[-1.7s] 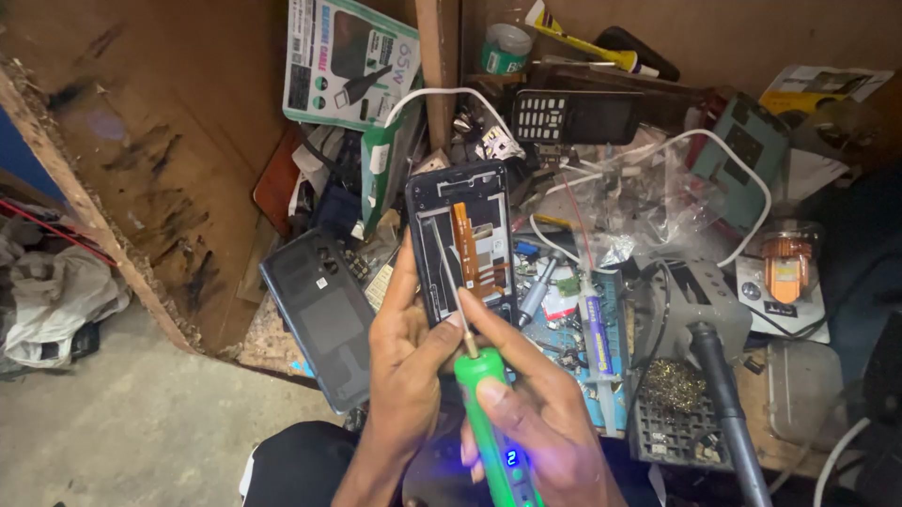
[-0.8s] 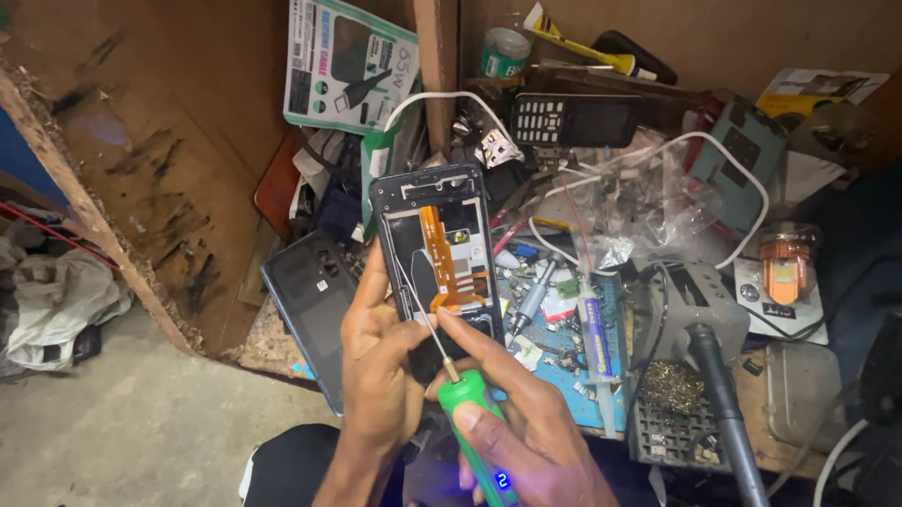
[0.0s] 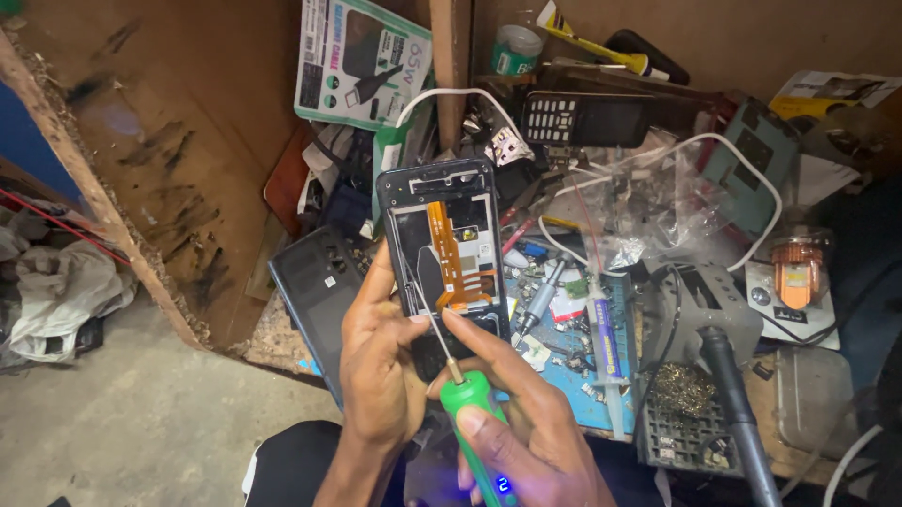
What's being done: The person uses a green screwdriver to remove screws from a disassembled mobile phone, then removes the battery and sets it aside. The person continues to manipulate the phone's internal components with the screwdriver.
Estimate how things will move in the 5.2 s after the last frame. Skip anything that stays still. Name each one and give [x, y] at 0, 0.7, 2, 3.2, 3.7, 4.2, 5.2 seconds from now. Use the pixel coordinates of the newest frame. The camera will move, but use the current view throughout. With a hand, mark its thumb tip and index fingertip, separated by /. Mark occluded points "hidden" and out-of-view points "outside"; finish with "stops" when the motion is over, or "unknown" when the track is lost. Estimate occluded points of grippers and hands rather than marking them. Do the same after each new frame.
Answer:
green electric screwdriver: [467, 393] [470, 391] [476, 389] [489, 390] [514, 367] [494, 376] [485, 382]
disassembled phone with orange flex cable: [448, 266] [456, 270] [467, 276] [431, 266] [434, 262] [417, 255] [436, 264]
left hand: [420, 325]/[412, 224] [424, 328]/[422, 231] [434, 334]/[431, 234] [389, 305]/[399, 233] [410, 285]/[392, 221] [404, 280]/[369, 215] [441, 290]/[439, 283]
right hand: [469, 413]/[454, 321] [470, 409]/[458, 319] [477, 409]/[464, 318] [498, 419]/[484, 315] [525, 383]/[517, 307] [495, 393]/[492, 317] [459, 411]/[494, 312]

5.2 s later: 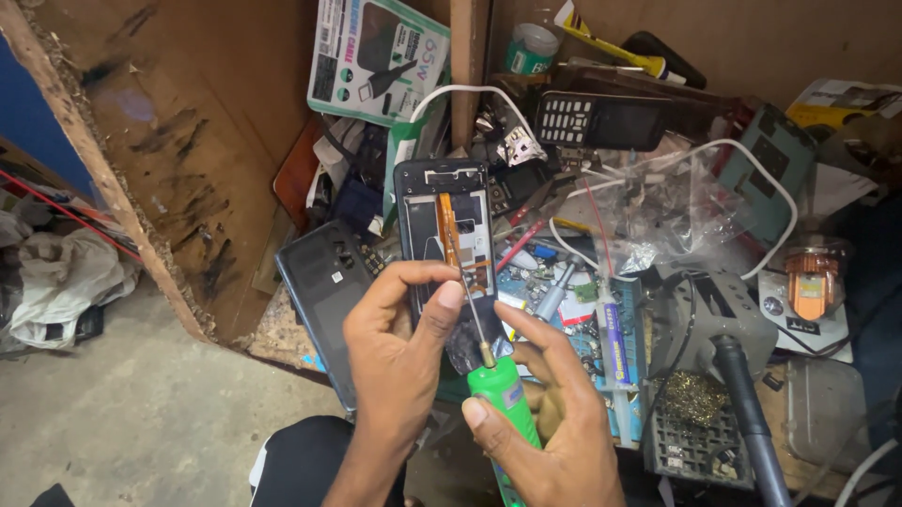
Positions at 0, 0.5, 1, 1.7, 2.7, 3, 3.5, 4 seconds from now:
green electric screwdriver: [496, 380] [495, 384] [492, 391] [498, 394] [513, 378] [510, 379] [514, 384] [525, 397]
disassembled phone with orange flex cable: [451, 261] [453, 262] [452, 266] [434, 268] [445, 265] [439, 263] [440, 263] [447, 266]
left hand: [456, 287]/[454, 280] [440, 282]/[454, 270] [439, 285]/[442, 293] [417, 272]/[419, 295] [434, 271]/[432, 289] [429, 268]/[427, 283] [429, 269]/[427, 284] [442, 273]/[440, 292]
right hand: [471, 409]/[507, 311] [468, 416]/[506, 307] [474, 422]/[498, 313] [482, 431]/[507, 316] [482, 393]/[530, 347] [486, 387]/[500, 348] [498, 395]/[511, 350] [482, 416]/[522, 346]

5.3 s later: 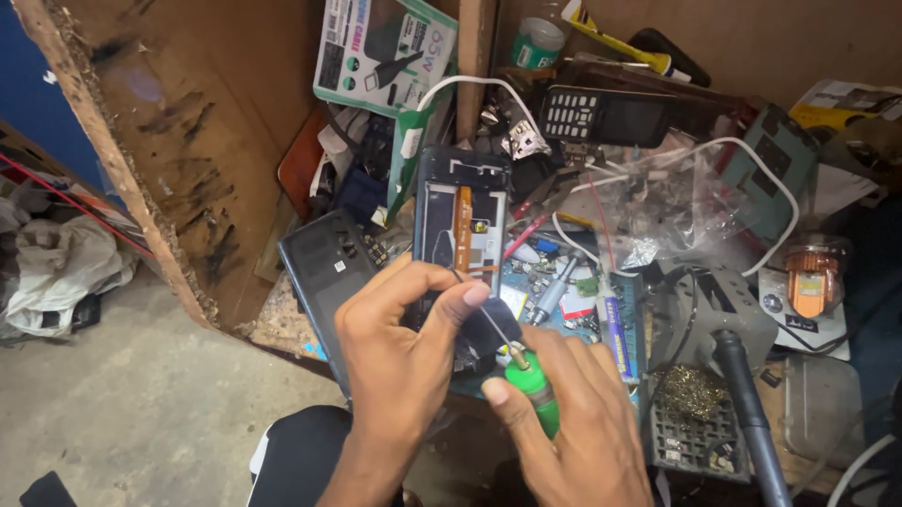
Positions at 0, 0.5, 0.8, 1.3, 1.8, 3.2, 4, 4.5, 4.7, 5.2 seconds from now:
green electric screwdriver: [527, 375] [507, 395] [528, 405] [528, 407] [534, 418] [527, 420] [539, 422] [546, 432] [534, 431] [562, 425]
disassembled phone with orange flex cable: [459, 253] [461, 257] [469, 258] [462, 263] [467, 261] [487, 274] [494, 289] [493, 281] stops
left hand: [484, 279]/[461, 288] [470, 284]/[454, 294] [476, 289]/[462, 297] [467, 286]/[458, 295] [474, 286]/[461, 295] [482, 279]/[491, 264] [478, 268]/[478, 235] [496, 301]/[464, 238] [486, 300]/[465, 274] [469, 324]/[484, 314]
right hand: [496, 386]/[522, 334] [499, 405]/[489, 375] [471, 427]/[503, 372] [502, 396]/[504, 358] [491, 414]/[502, 400] [523, 379]/[501, 398] [539, 374]/[503, 396] [544, 375]/[515, 423] [523, 382]/[507, 419] [519, 377]/[517, 412]

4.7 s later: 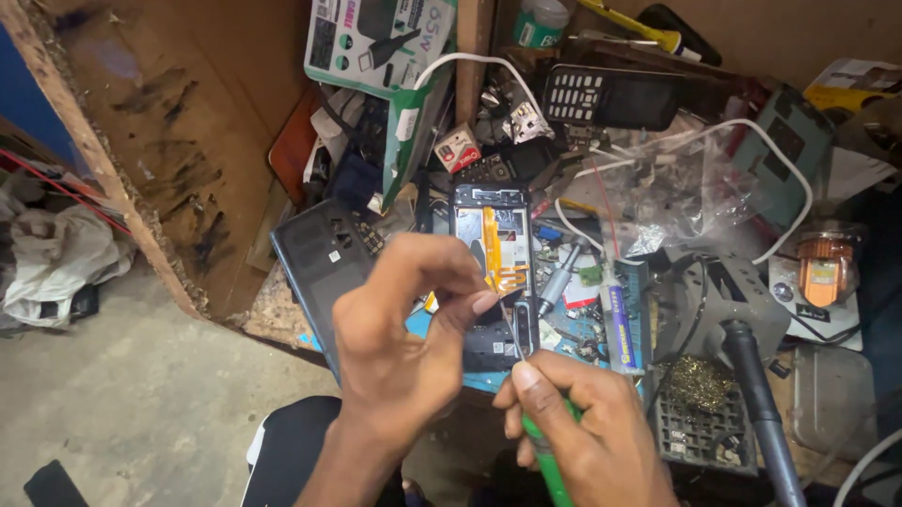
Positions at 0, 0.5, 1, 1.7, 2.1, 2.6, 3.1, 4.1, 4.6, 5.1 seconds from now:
green electric screwdriver: [536, 425] [564, 419] [561, 460] [574, 467] [569, 477] [556, 492] [525, 451] [546, 407] [574, 397] [537, 414]
left hand: [486, 292]/[464, 265] [468, 316]/[483, 306] [474, 319]/[510, 298] [516, 317]/[515, 320] [518, 316]/[519, 321] [526, 356]/[530, 370] [438, 245]/[465, 218] [498, 293]/[454, 274] [508, 301]/[453, 288] [434, 249]/[398, 225]
right hand: [525, 375]/[508, 413] [521, 370]/[519, 405] [549, 396]/[536, 466] [569, 403]/[553, 473] [580, 425]/[547, 450] [563, 462]/[542, 504] [521, 403]/[495, 426] [532, 362]/[517, 341] [535, 351]/[532, 333] [503, 380]/[478, 380]

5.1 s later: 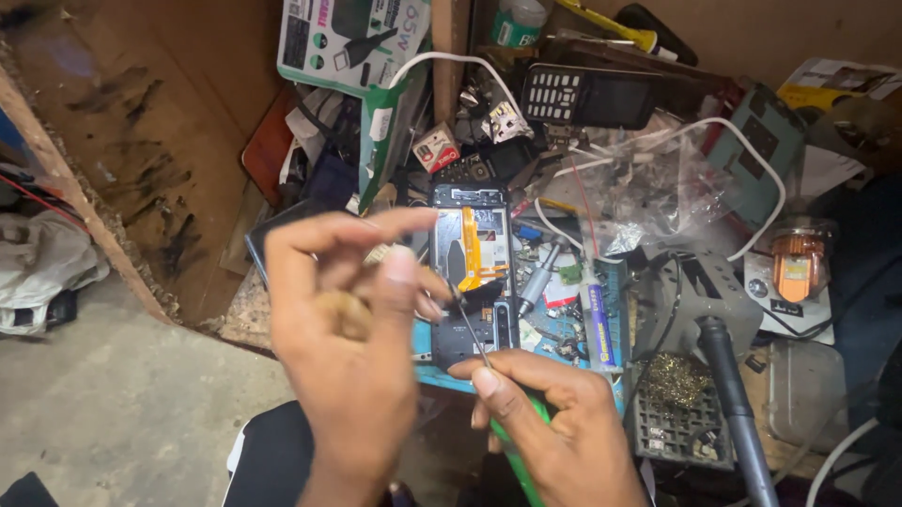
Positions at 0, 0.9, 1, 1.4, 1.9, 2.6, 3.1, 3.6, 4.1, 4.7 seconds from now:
green electric screwdriver: [519, 415] [517, 432] [525, 417] [518, 460] [521, 451] [534, 408] [509, 428] [502, 446] [486, 488] [503, 451]
left hand: [405, 251]/[369, 227] [474, 299]/[459, 316] [474, 295]/[461, 312] [511, 337]/[523, 300] [477, 298]/[505, 253] [480, 305]/[474, 292] [526, 316]/[479, 239] [439, 286]/[440, 278] [369, 207]/[370, 226] [416, 251]/[382, 196]
right hand: [484, 382]/[460, 382] [502, 374]/[469, 380] [504, 374]/[478, 378] [491, 377]/[466, 361] [514, 383]/[473, 426] [501, 364]/[490, 359] [499, 364]/[474, 391] [482, 383]/[457, 410] [465, 429]/[441, 474] [487, 392]/[459, 421]

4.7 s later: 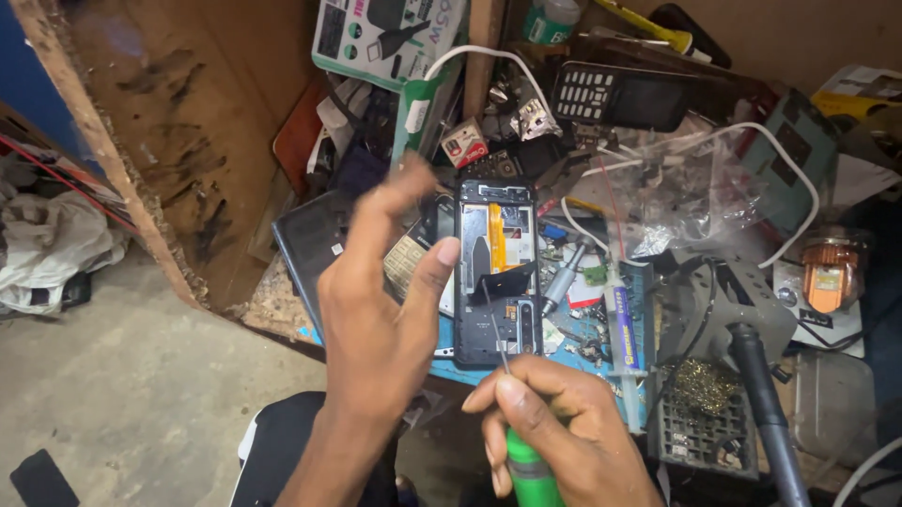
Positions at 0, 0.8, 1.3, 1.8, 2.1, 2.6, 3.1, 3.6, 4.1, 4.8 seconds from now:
green electric screwdriver: [523, 446] [520, 441] [549, 419] [571, 411] [574, 412] [561, 411] [549, 410] stops
left hand: [446, 243]/[416, 186] [477, 270]/[413, 242] [451, 244]/[431, 196] [510, 298]/[440, 213] [510, 295]/[438, 213] [495, 282]/[442, 220] [513, 300]/[465, 235] [491, 292]/[421, 243] [504, 290]/[528, 277] [516, 305]/[535, 305]
right hand: [509, 387]/[478, 416] [499, 381]/[474, 413] [512, 364]/[488, 377] [529, 361]/[519, 354] [532, 355]/[527, 332] [517, 364]/[509, 350] [511, 365]/[493, 350] [500, 366]/[479, 358] [512, 367]/[486, 367] [514, 373]/[499, 380]

